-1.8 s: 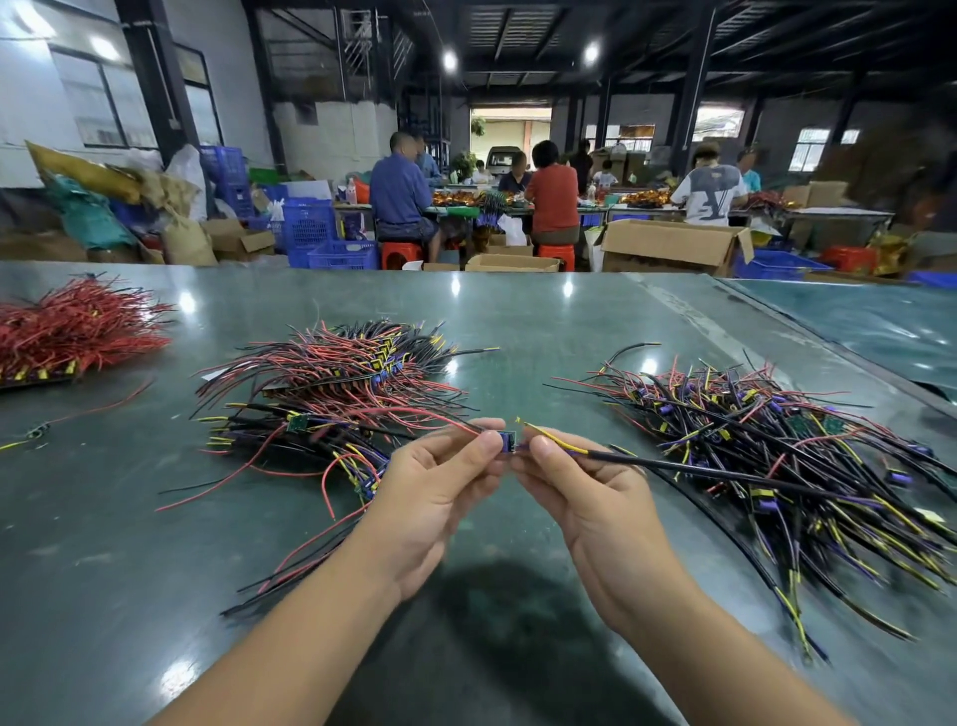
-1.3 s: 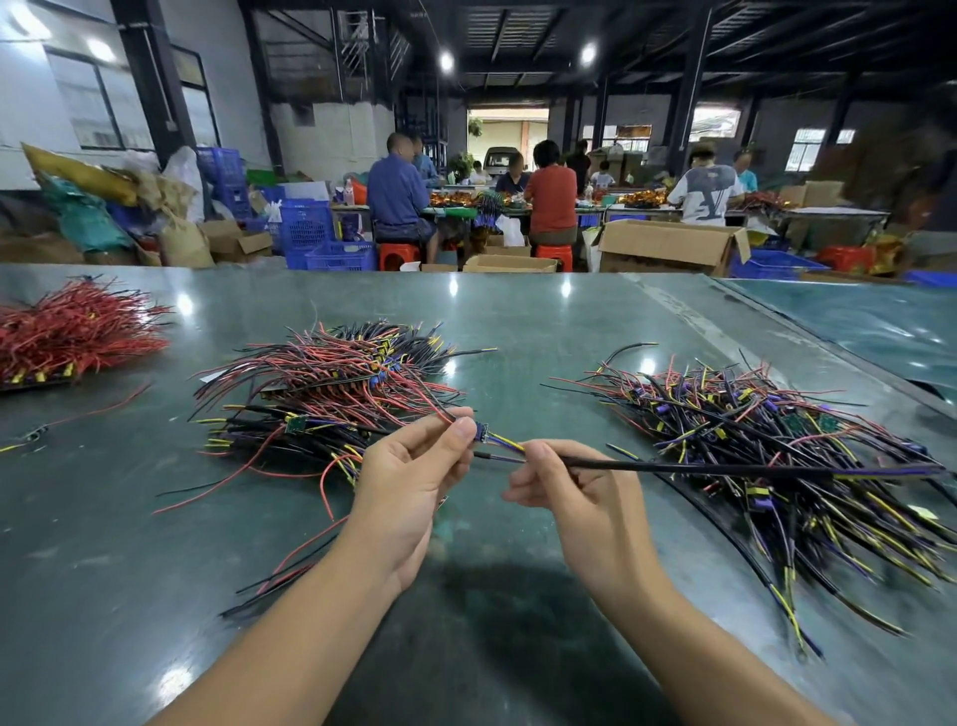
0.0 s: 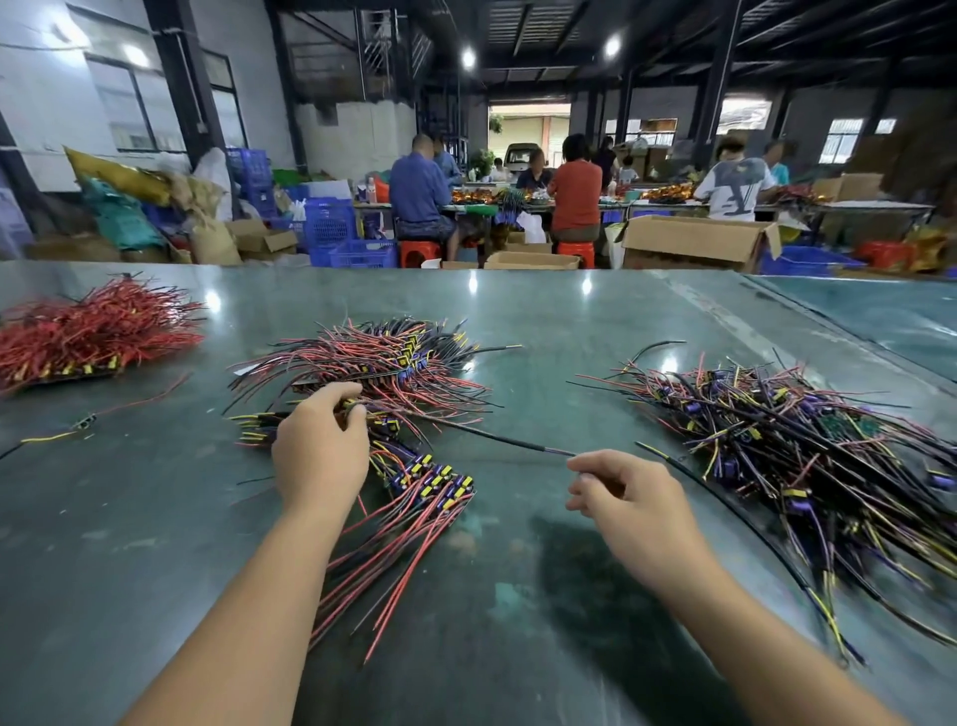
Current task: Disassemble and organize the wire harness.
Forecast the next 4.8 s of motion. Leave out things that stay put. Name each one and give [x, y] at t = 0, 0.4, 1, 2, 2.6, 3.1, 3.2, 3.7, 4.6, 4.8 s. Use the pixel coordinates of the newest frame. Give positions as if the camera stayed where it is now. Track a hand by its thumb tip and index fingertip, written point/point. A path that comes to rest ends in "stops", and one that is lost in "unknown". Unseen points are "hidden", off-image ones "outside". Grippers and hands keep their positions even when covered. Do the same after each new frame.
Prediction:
small circuit board with black cable and red wires: [363, 404] [465, 385] [549, 414] [541, 451] [580, 428] [574, 426] [553, 442] [537, 447] [521, 439] [516, 433]
left hand: [353, 400]/[360, 385] [477, 395]/[480, 359] [516, 407]/[537, 439] [536, 425]/[535, 438] [440, 392]/[454, 389] [505, 405]/[557, 426] [528, 428]/[566, 439] [528, 439]/[546, 450] [514, 432]/[528, 433] [507, 428]/[521, 429]
right hand: [585, 482]/[560, 473] [537, 463]/[507, 453] [584, 429]/[571, 413] [533, 465]/[532, 437] [586, 439]/[579, 415] [585, 439]/[575, 411] [564, 453]/[547, 428] [568, 451]/[558, 442] [556, 465]/[553, 447] [555, 479]/[556, 451]

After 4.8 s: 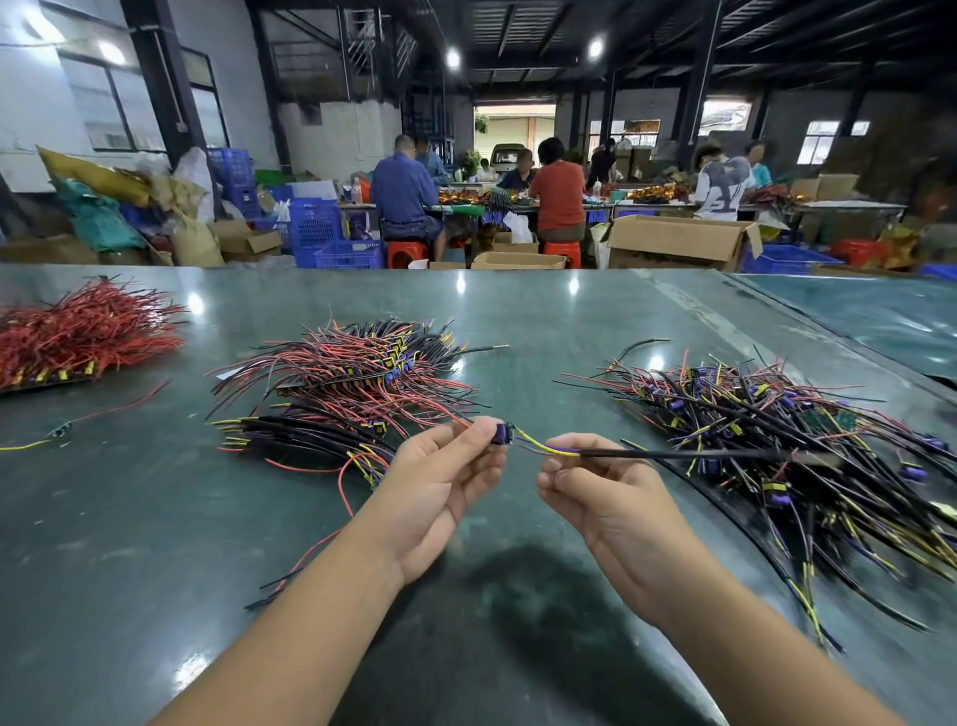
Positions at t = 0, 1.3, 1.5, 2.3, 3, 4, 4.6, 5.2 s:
small circuit board with black cable and red wires: [502, 433] [529, 468] [532, 464] [506, 451] [618, 355] hidden hidden hidden
panel of joined circuit boards with wire bundle: [378, 473] [378, 473] [378, 473] [378, 473] [378, 473] [420, 482] [438, 483] [493, 481]
left hand: [494, 428]/[508, 429] [537, 490]/[540, 452] [527, 479]/[538, 448] [483, 421]/[504, 430] [332, 371]/[363, 369] [362, 440]/[352, 413] [407, 472]/[423, 460] [448, 460]/[453, 447]
right hand: [542, 478]/[543, 450] [562, 467]/[568, 448] [565, 467]/[569, 450] [549, 454]/[534, 442] [651, 373]/[650, 366] [467, 544]/[439, 488] [474, 542]/[460, 490] [519, 509]/[510, 474]

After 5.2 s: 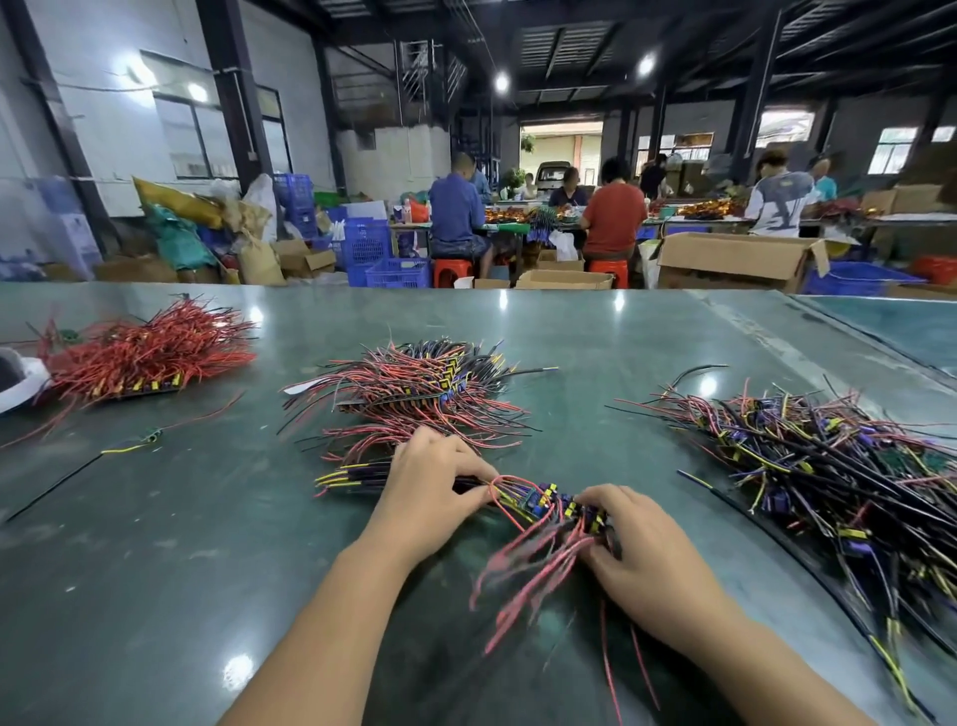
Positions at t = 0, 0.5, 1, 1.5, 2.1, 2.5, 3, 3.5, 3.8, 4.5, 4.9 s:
panel of joined circuit boards with wire bundle: [553, 510] [593, 456] [590, 472] [578, 520] [586, 552] [586, 561] [582, 555] [574, 508] [589, 498] [581, 509] [559, 470]
small circuit board with black cable and red wires: hidden hidden hidden hidden hidden hidden hidden hidden hidden [657, 513] [701, 483]
left hand: [502, 484]/[507, 470] [505, 447]/[509, 428] [563, 492]/[543, 450] [592, 550]/[599, 528] [587, 571]/[606, 565] [580, 584]/[607, 576] [576, 570]/[600, 560] [561, 525]/[586, 480] [604, 578]/[610, 466] [582, 560]/[614, 459] [563, 525]/[583, 431]
right hand: [574, 538]/[564, 501] [613, 497]/[607, 459] [629, 511]/[625, 419] [599, 530]/[599, 530] [614, 549]/[598, 555] [610, 561]/[594, 566] [609, 542]/[602, 562] [596, 505]/[574, 511] [623, 485]/[584, 488] [647, 482]/[607, 493] [685, 447]/[656, 448]

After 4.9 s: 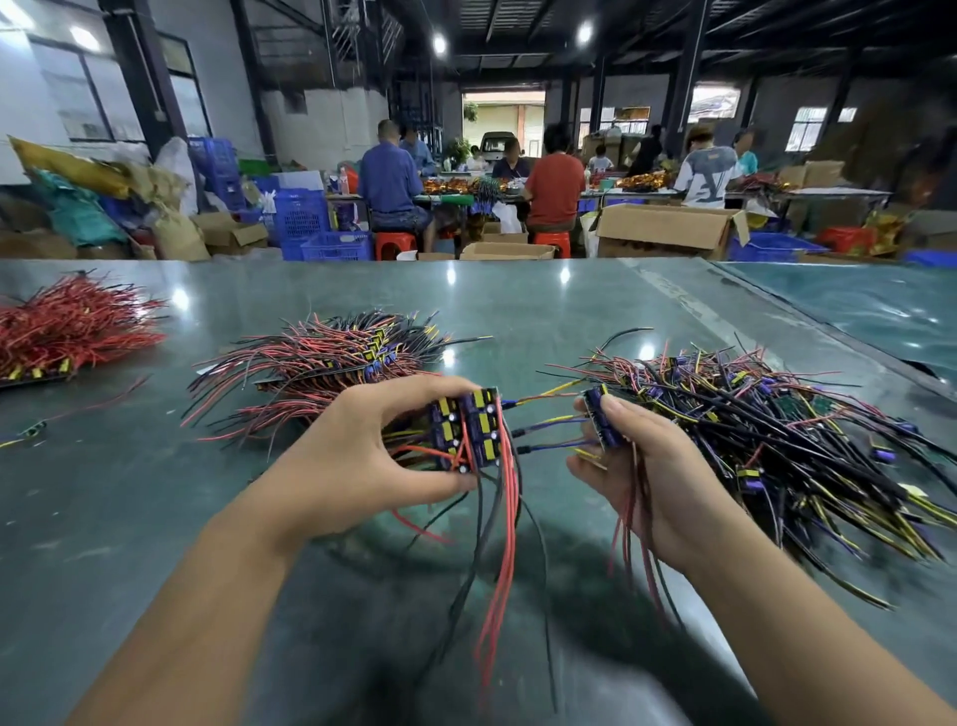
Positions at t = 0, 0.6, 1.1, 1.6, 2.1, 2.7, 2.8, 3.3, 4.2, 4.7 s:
panel of joined circuit boards with wire bundle: [465, 431] [489, 403] [534, 408] [476, 418] [423, 409] [432, 406] [431, 412] [434, 406] [402, 470] [359, 499]
small circuit board with black cable and red wires: [610, 436] [667, 418] [644, 481] [632, 476] [607, 455] [626, 398] [613, 396] [622, 434] [587, 439] [538, 464]
left hand: [475, 486]/[492, 390] [481, 452]/[511, 362] [514, 458]/[558, 365] [451, 460]/[495, 382] [398, 441]/[449, 371] [415, 429]/[443, 373] [417, 423]/[433, 387] [388, 388]/[429, 379] [382, 484]/[425, 460] [547, 482]/[521, 443]
right hand: [595, 402]/[569, 405] [659, 387]/[628, 367] [597, 434]/[618, 428] [592, 436]/[612, 435] [578, 418]/[576, 407] [603, 407]/[616, 383] [606, 403]/[618, 385] [605, 414]/[620, 416] [569, 451]/[580, 444] [531, 483]/[552, 468]

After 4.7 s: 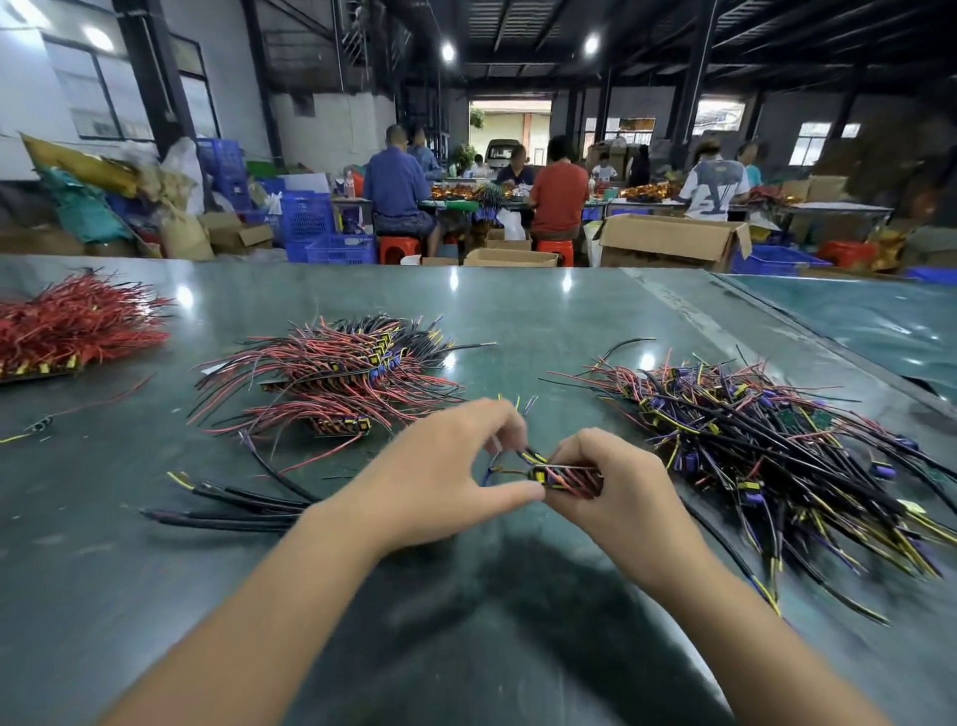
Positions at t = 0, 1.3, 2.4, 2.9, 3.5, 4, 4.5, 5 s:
small circuit board with black cable and red wires: [540, 473] [572, 427] [531, 420] [518, 431] [514, 434] [550, 433] [707, 384] [726, 273]
left hand: [549, 491]/[524, 451] [444, 460]/[456, 443] [512, 439]/[518, 414] [493, 432]/[513, 423] [495, 432]/[520, 428] [500, 428]/[528, 437] [495, 438]/[506, 425] [425, 390]/[443, 385]
right hand: [532, 491]/[553, 477] [562, 442]/[559, 422] [548, 429]/[514, 410] [630, 399]/[603, 400] [522, 433]/[498, 441] [542, 430]/[532, 428] [722, 361]/[707, 366] [703, 269]/[718, 281]

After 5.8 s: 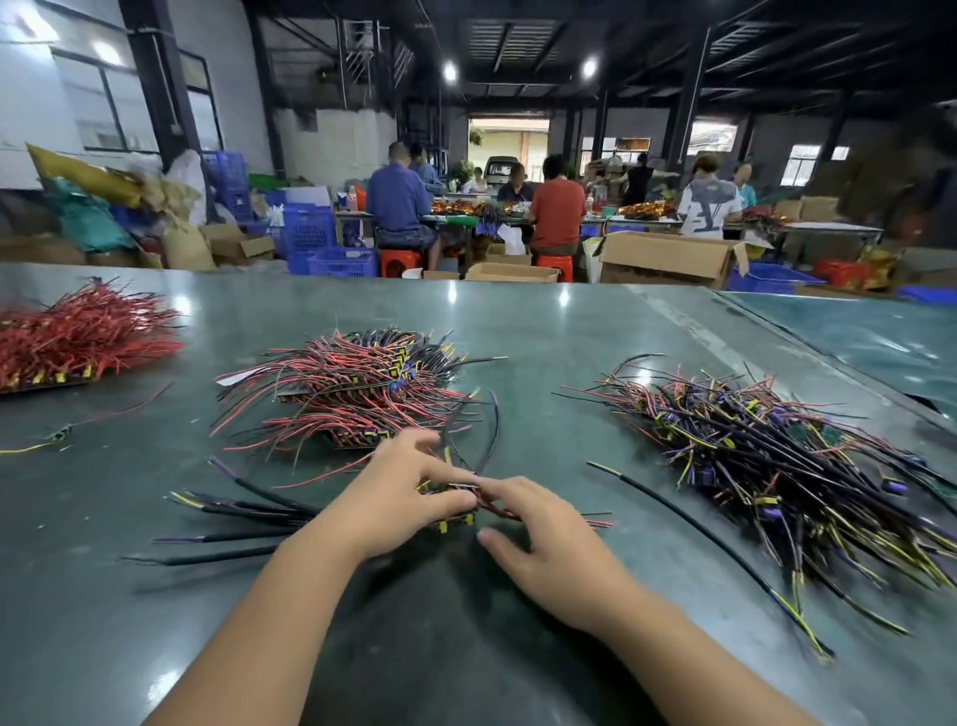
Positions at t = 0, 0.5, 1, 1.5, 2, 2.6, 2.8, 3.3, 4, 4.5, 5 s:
small circuit board with black cable and red wires: [467, 491] [492, 470] [500, 480] [516, 480] [541, 506] [607, 424] [597, 422] [518, 467] [524, 448] [533, 446] [495, 455]
small circuit board with black cable and red wires: hidden [483, 469] [491, 478] [507, 479] [531, 500] [357, 365] [381, 414] [423, 444] [423, 444] [423, 444] hidden
left hand: [474, 500]/[487, 479] [505, 488]/[520, 457] [516, 496]/[521, 473] [527, 493]/[538, 476] [541, 510]/[547, 499] [362, 368]/[353, 361] [384, 410]/[375, 388] [518, 437]/[546, 455] [531, 448]/[536, 431] [517, 422]/[542, 442] [387, 386]/[395, 389]
right hand: [476, 529]/[458, 479] [512, 478]/[510, 460] [515, 492]/[516, 475] [529, 497]/[531, 482] [541, 520]/[538, 507] [590, 438]/[603, 423] [584, 436]/[598, 420] [529, 479]/[516, 450] [515, 453]/[517, 416] [566, 424]/[538, 435] [532, 447]/[506, 456]

